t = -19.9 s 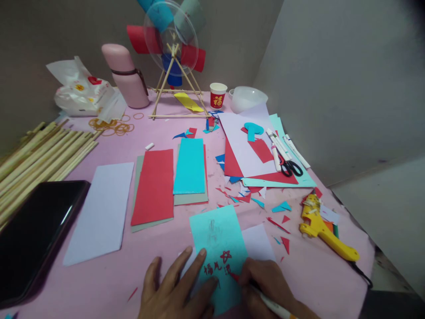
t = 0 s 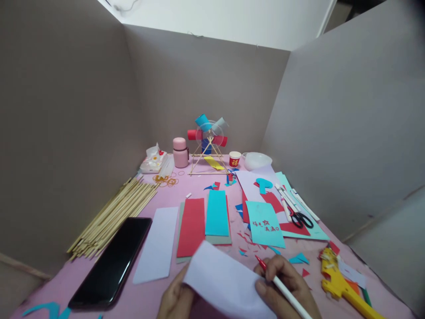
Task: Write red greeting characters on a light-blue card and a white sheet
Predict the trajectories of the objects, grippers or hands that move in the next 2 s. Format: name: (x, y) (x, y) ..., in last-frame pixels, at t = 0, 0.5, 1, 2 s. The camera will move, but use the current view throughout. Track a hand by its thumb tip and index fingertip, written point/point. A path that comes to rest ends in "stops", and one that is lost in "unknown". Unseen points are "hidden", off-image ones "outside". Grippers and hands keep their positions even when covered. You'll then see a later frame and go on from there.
white paper sheet: (227, 283) (214, 281) (211, 275) (227, 276)
left hand: (190, 278)/(204, 251) (177, 276)/(182, 259) (197, 290)/(212, 264) (222, 279)/(217, 259)
right hand: (261, 284)/(270, 284) (260, 280)/(267, 278) (257, 284)/(263, 280) (252, 277)/(262, 274)

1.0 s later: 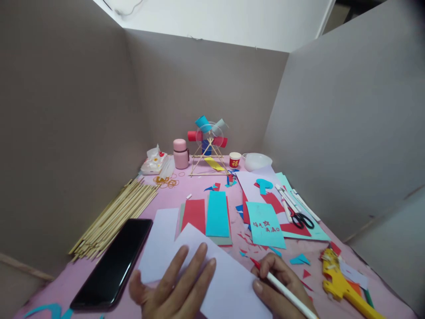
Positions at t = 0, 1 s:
white paper sheet: (211, 276) (227, 277)
left hand: (197, 292)/(212, 265) (222, 280)/(217, 260)

